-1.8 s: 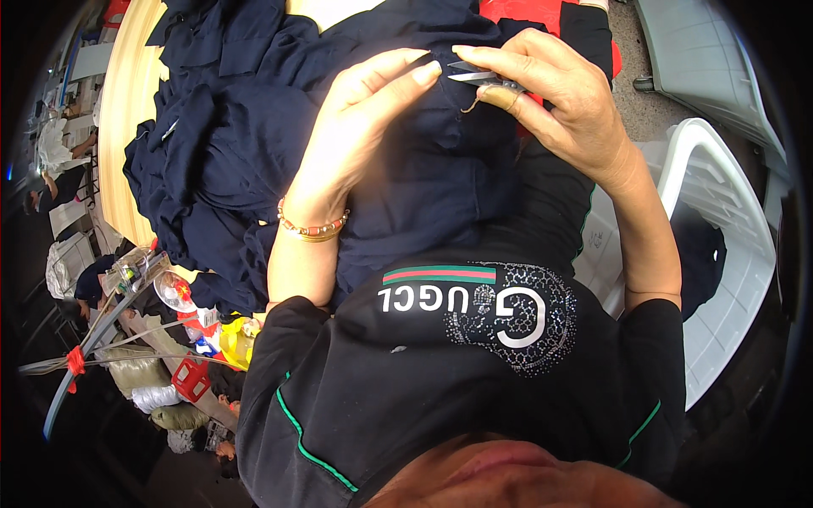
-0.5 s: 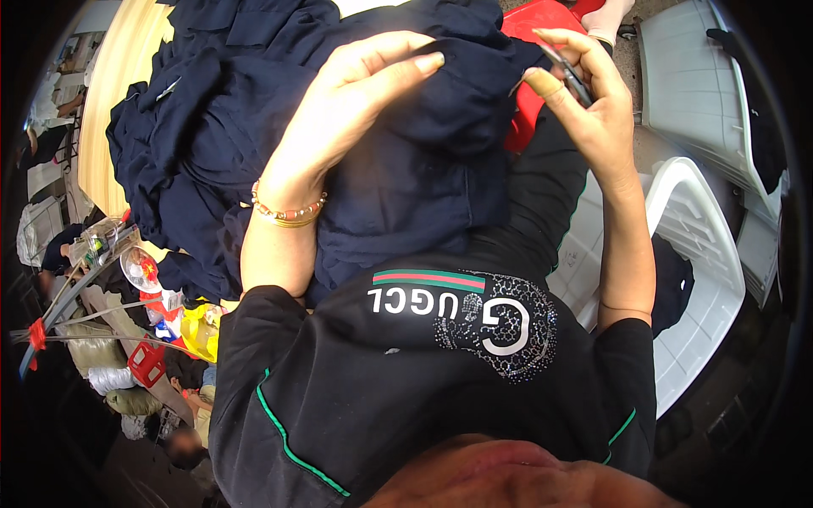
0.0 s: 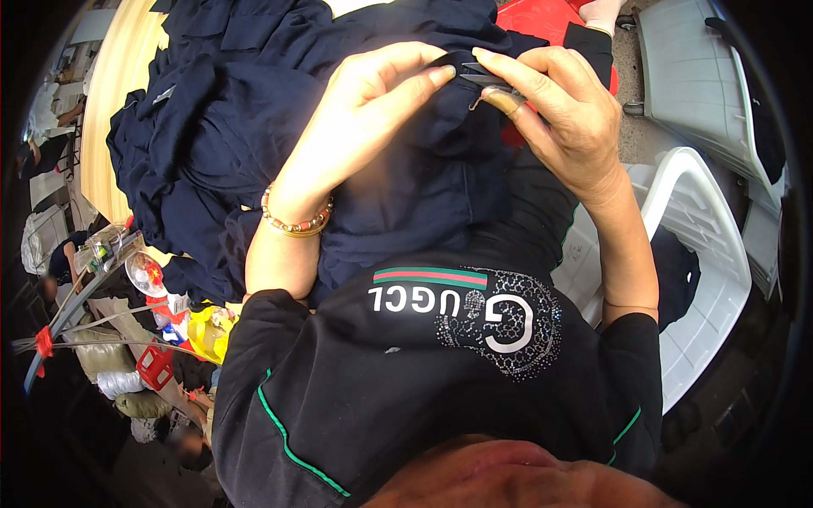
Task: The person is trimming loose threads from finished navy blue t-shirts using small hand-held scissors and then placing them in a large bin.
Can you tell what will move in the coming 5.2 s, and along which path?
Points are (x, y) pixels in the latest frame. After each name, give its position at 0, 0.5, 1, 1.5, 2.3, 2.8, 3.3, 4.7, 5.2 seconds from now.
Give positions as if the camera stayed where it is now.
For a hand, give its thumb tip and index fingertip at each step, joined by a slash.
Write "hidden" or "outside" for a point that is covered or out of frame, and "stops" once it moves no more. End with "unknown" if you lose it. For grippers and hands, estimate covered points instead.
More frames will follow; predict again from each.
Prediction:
small thread scissors: (495, 83) (514, 92) (560, 40) (465, 84) (551, 42) (705, 84) (683, 72) (545, 77) (501, 115)
navy blue shirt: (426, 146) (427, 144) (400, 130) (383, 147) (381, 139) (261, 31) outside hidden hidden
navy blue shirt: hidden hidden hidden hidden hidden hidden (318, 133) (383, 139) (383, 120)
left hand: (439, 79)/(450, 66) (443, 87)/(459, 74) (379, 78)/(389, 74) (395, 85)/(405, 77) (381, 134)/(381, 74) unknown
right hand: (496, 97)/(487, 57) (472, 119)/(466, 86) (535, 51)/(531, 50) (461, 100)/(450, 57) (550, 54)/(544, 18) (722, 66)/(709, 39) (695, 56)/(680, 31) (547, 91)/(527, 47) (496, 136)/(478, 90)

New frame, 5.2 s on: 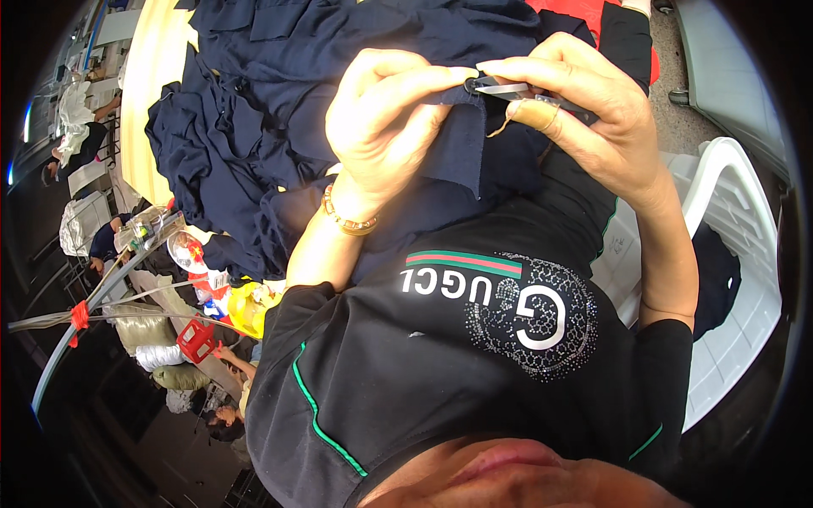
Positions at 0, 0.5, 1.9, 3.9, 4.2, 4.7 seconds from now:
small thread scissors: (523, 91) (522, 97) (513, 99) (507, 90) (527, 87) (537, 63)
navy blue shirt: (413, 102) hidden (415, 106) (434, 121) (441, 121) (429, 94)
right hand: (520, 113)/(496, 65) (517, 118)/(491, 73) (505, 121)/(483, 70) (516, 102)/(489, 66) (502, 109)/(499, 62) (515, 75)/(513, 54)

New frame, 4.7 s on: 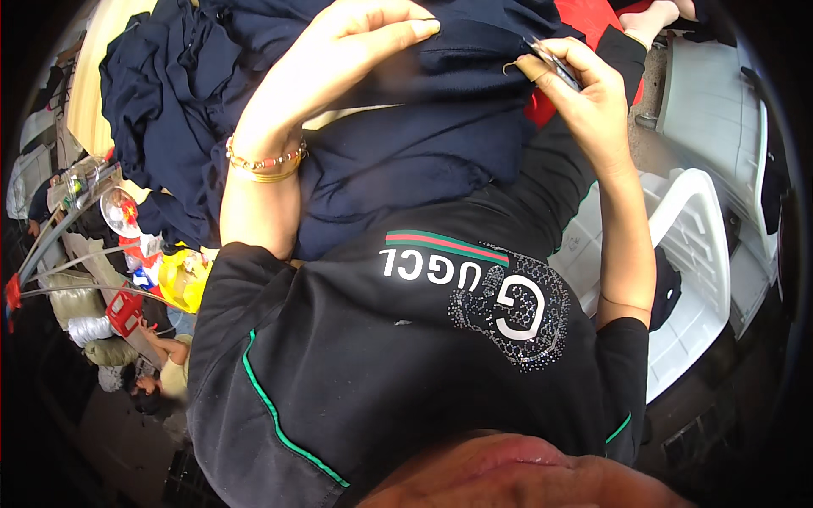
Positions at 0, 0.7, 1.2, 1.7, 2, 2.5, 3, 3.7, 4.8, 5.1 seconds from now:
small thread scissors: (555, 63) (481, 53) (473, 53) (492, 36) (445, 50) (425, 46) (410, 32) (614, 42) (624, 55) (618, 54)
navy blue shirt: (426, 63) (408, 71) (408, 71) (400, 63) (377, 67) (373, 63) (367, 63) (406, 26) hidden hidden
left hand: (415, 25)/(428, 24) (427, 21)/(433, 45) (429, 17)/(434, 45) (357, 15)/(366, 15) (359, 26)/(367, 23) (360, 16)/(364, 21) (368, 22)/(377, 20) (283, 61)/(304, 18) unknown
right hand: (530, 68)/(534, 48) (475, 70)/(470, 29) (471, 68)/(462, 29) (478, 45)/(483, 10) (440, 64)/(436, 25) (426, 60)/(415, 23) (416, 47)/(405, 17) (610, 38)/(612, 24) (628, 62)/(628, 54) (620, 54)/(618, 45)

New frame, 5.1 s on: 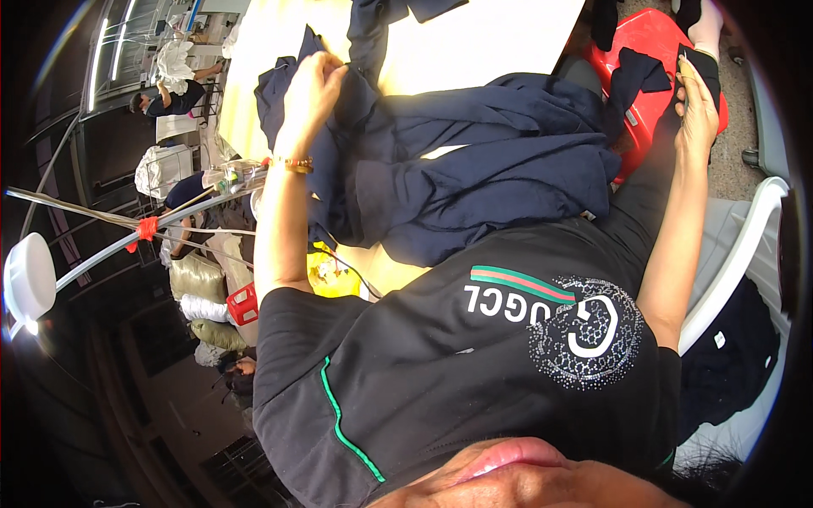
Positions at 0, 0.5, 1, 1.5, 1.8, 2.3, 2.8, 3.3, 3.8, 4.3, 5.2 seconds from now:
small thread scissors: (685, 70) (689, 71) (676, 61) (584, 91) (564, 92) (557, 91) (562, 82) (560, 110) (656, 182) (640, 69) (607, 84)
navy blue shirt: (406, 124) (395, 122) (465, 81) (465, 93) (465, 111) (465, 117) (452, 102) (435, 58) (463, 102) (504, 116) (513, 136)
left hand: (345, 62)/(333, 64) (320, 50)/(315, 51) (441, 55)/(442, 39) (510, 92)/(511, 70) (521, 96)/(522, 77) (527, 101)/(530, 81) (523, 94)/(517, 60) (510, 84)/(517, 48) (471, 130)/(521, 104) (523, 55)/(533, 52) (540, 72)/(556, 69)
right hand: (685, 69)/(683, 60) (692, 70)/(690, 58) (673, 58)/(670, 40) (572, 106)/(561, 67) (573, 108)/(553, 71) (558, 104)/(541, 66) (556, 93)/(551, 62) (545, 113)/(543, 73) (590, 203)/(612, 168) (614, 68)/(620, 38) (580, 89)/(589, 56)

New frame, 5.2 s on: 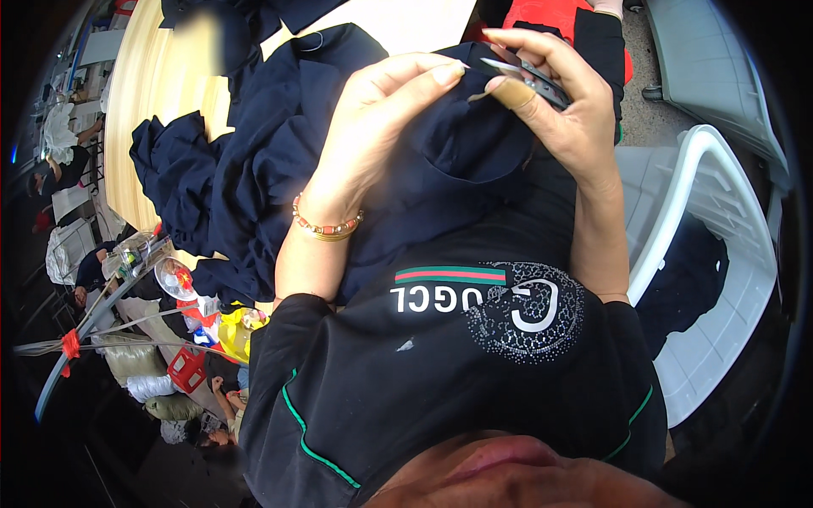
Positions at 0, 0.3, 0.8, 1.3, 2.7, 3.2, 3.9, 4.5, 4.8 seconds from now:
small thread scissors: (525, 75) (596, 65) (509, 95) (497, 97) (513, 99) (504, 100) (505, 105) (511, 99) (541, 94)
navy blue shirt: (413, 146) (436, 144) (401, 156) (397, 162) (401, 159) (402, 160) (404, 160) stops
left hand: (443, 74)/(459, 66) (451, 84)/(477, 81) (443, 91)/(458, 93) (444, 87)/(456, 93) (441, 95)/(458, 90) (447, 101)/(459, 90) (446, 105)/(461, 95) (448, 103)/(463, 97) (440, 112)/(447, 113)
right hand: (493, 85)/(500, 46) (547, 74)/(548, 68) (497, 117)/(482, 68) (492, 111)/(476, 79) (501, 118)/(488, 73) (502, 118)/(486, 77) (504, 120)/(485, 81) (496, 119)/(484, 79) (507, 105)/(512, 91)

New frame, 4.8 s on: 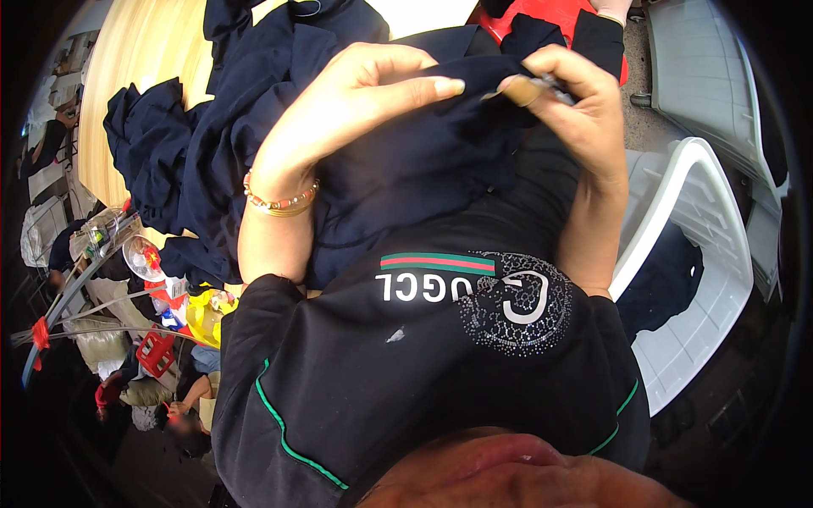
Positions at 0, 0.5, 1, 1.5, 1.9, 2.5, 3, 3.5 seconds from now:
small thread scissors: (549, 86) (542, 64) (481, 83) (464, 83) (502, 63) (505, 91) (453, 96) (612, 69)
navy blue shirt: (400, 142) (390, 136) (378, 133) (379, 136) (381, 141) (348, 110) (352, 104) (400, 122)
left hand: (443, 90)/(449, 92) (411, 74)/(418, 74) (415, 79)/(424, 80) (416, 79)/(425, 79) (423, 116)/(424, 95) (285, 116)/(277, 111) (304, 119)/(304, 111) (324, 85)/(316, 81)
right hand: (513, 92)/(519, 79) (505, 73)/(512, 41) (467, 101)/(461, 61) (462, 98)/(452, 66) (476, 80)/(478, 42) (498, 94)/(502, 83) (434, 101)/(433, 70) (580, 76)/(561, 70)

